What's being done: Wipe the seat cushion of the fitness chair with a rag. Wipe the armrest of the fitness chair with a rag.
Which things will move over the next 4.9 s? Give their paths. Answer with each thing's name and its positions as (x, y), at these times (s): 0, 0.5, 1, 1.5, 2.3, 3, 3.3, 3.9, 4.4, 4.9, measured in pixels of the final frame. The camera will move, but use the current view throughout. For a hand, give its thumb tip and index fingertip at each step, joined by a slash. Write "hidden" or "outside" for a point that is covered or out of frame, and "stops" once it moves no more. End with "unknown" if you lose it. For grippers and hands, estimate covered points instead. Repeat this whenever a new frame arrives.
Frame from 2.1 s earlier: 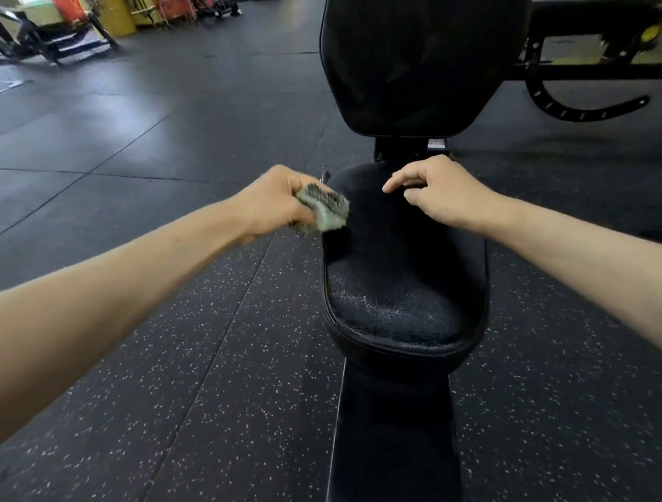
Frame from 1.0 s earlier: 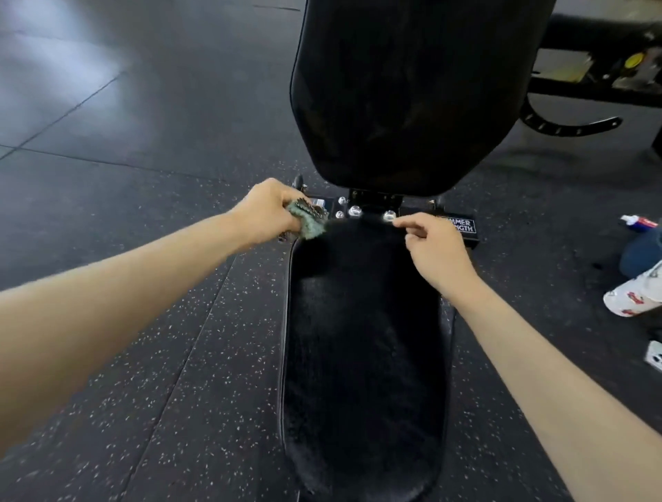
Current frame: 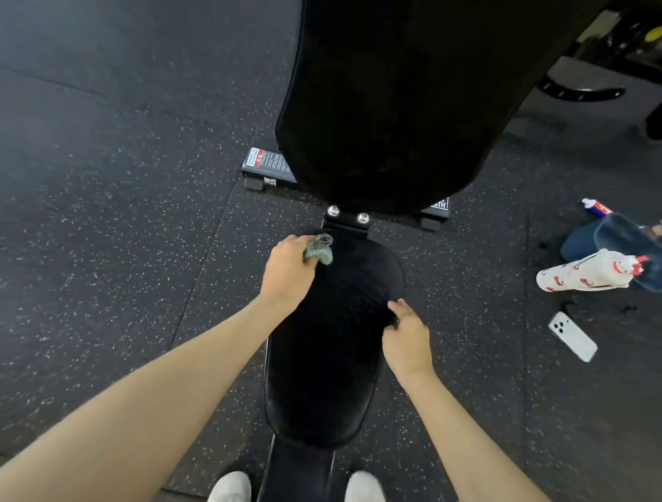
green cleaning rag: (320, 249) (365, 244) (401, 264) (395, 337) (341, 258) hidden hidden hidden hidden hidden
left hand: (309, 254)/(317, 240) (354, 259)/(354, 235) (381, 265)/(395, 243) (379, 336)/(404, 327) (341, 267)/(342, 259) unknown
right hand: (396, 331)/(390, 301) (424, 314)/(413, 296) (446, 345)/(424, 330) (410, 336)/(398, 332) (403, 293)/(382, 281) unknown

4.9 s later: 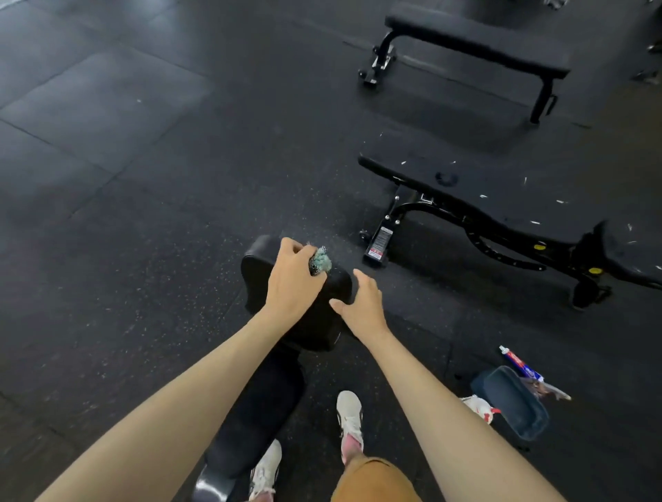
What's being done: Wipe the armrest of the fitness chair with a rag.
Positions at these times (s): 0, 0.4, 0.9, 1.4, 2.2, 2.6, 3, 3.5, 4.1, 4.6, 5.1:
green cleaning rag: (320, 261) (337, 266) (346, 277) (304, 242) (313, 251) (295, 247) (305, 254) (228, 239) (251, 228) (261, 227) (231, 238)
left hand: (318, 266)/(312, 245) (316, 282)/(325, 266) (329, 296)/(338, 278) (290, 260)/(294, 242) (297, 266)/(302, 247) (278, 266)/(287, 244) (292, 269)/(296, 249) (217, 255)/(220, 242) (242, 237)/(242, 227) (255, 234)/(253, 220) (235, 242)/(229, 241)
right hand: (332, 298)/(356, 269) (332, 302)/(342, 274) (333, 304)/(340, 274) (331, 298)/(341, 265) (329, 296)/(345, 272) (328, 296)/(343, 270) (311, 283)/(326, 257) (306, 282)/(316, 250) (304, 283)/(317, 254) (301, 287)/(315, 260) (253, 258)/(269, 230)

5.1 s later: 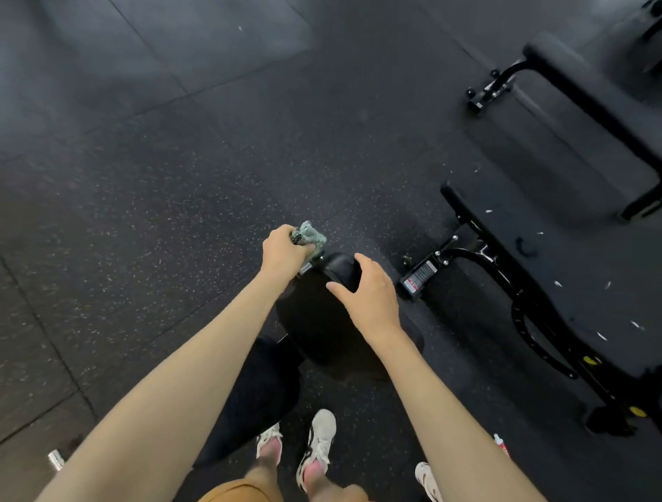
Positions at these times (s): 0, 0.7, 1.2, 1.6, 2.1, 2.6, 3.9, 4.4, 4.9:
green cleaning rag: (308, 239) (299, 242) (298, 265) (307, 256) (291, 261) (292, 279) (295, 278) (277, 281) (287, 283)
left hand: (311, 246)/(304, 241) (302, 250)/(296, 248) (303, 271)/(296, 274) (316, 260)/(310, 261) (297, 265)/(289, 270) (290, 288)/(287, 285) (301, 283)/(297, 280) (281, 285)/(276, 287) (278, 292)/(283, 286)
right hand: (329, 281)/(357, 252) (330, 275)/(355, 247) (320, 272)/(339, 245) (308, 266)/(324, 243) (299, 269)/(311, 245) (298, 271)/(309, 249) (295, 269)/(299, 258) unknown

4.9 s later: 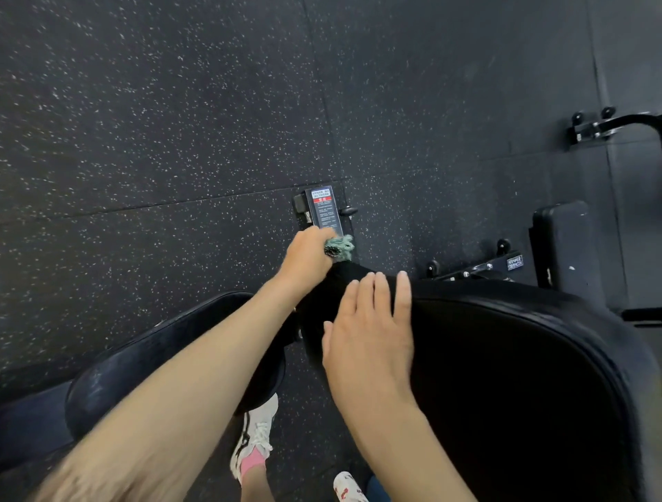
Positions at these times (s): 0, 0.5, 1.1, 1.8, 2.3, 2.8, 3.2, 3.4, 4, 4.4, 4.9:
green cleaning rag: (339, 248) (347, 250) (314, 237) (295, 260) (289, 276) (340, 247) (316, 250) (321, 259) (354, 261) (409, 253) (450, 273)
left hand: (321, 255)/(332, 250) (349, 260)/(352, 253) (311, 244)/(310, 244) (295, 264)/(293, 268) (290, 285)/(288, 289) (342, 251)/(333, 257) (318, 255)/(312, 265) (325, 262)/(324, 266) (359, 266)/(351, 281) (415, 263)/(414, 255) (469, 275)/(445, 292)
right hand: (335, 349)/(364, 307) (331, 317)/(353, 286) (327, 307)/(349, 276) (315, 317)/(340, 277) (312, 312)/(332, 281) (308, 317)/(324, 292) (292, 360)/(311, 331) (296, 386)/(316, 347) (347, 371)/(337, 332) (375, 399)/(357, 366) (386, 443)/(379, 407)

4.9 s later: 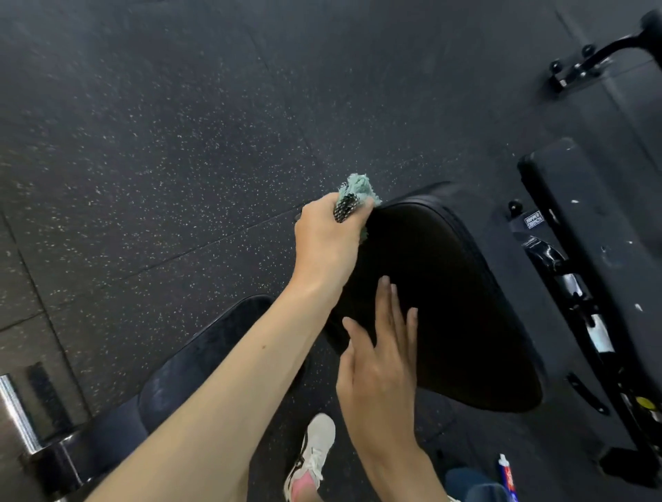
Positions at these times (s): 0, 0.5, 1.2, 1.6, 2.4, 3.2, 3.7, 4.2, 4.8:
green cleaning rag: (355, 200) (540, 283) (575, 309) (564, 307) (602, 439) (526, 296) (584, 335) outside (545, 425)
left hand: (365, 196)/(360, 217) (495, 297)/(517, 276) (562, 316)/(580, 298) (515, 327)/(565, 295) (582, 438)/(590, 405) (492, 315)/(528, 272) (540, 352)/(590, 325) (646, 458)/outside (531, 428)/(543, 414)
right hand: (353, 346)/(344, 323) (391, 389)/(393, 352) (510, 390)/(632, 352) (509, 394)/(580, 331) (519, 408)/(529, 350) (454, 397)/(489, 371) (458, 398)/(490, 372) (458, 385)/(472, 344) (401, 370)/(425, 347)

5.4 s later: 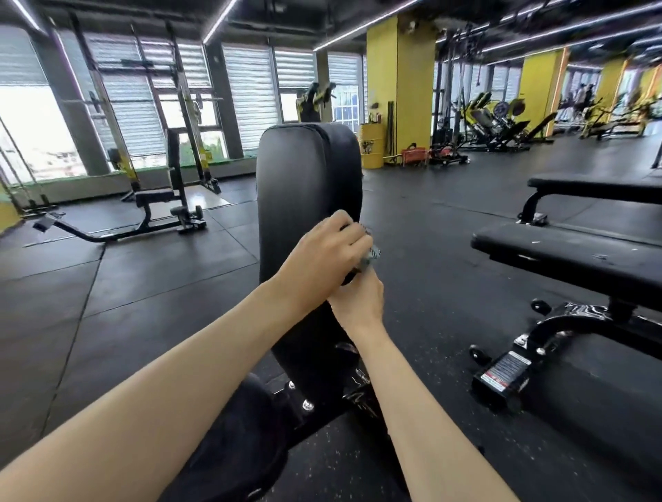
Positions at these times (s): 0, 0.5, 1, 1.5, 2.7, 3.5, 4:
green cleaning rag: (366, 254) (368, 212) (371, 154) (372, 264) (358, 293) (353, 291) (352, 320)
left hand: (349, 247)/(359, 246) (349, 204)/(362, 207) (337, 153)/(359, 146) (354, 261)/(365, 255) (324, 289)/(358, 277) (339, 288)/(349, 282) (328, 320)/(349, 303)
right hand: (327, 278)/(336, 269) (309, 273)/(337, 256) (313, 292)/(352, 255) (316, 317)/(343, 292) (369, 361)/(349, 319) (385, 320)/(364, 256) (384, 304)/(340, 257)

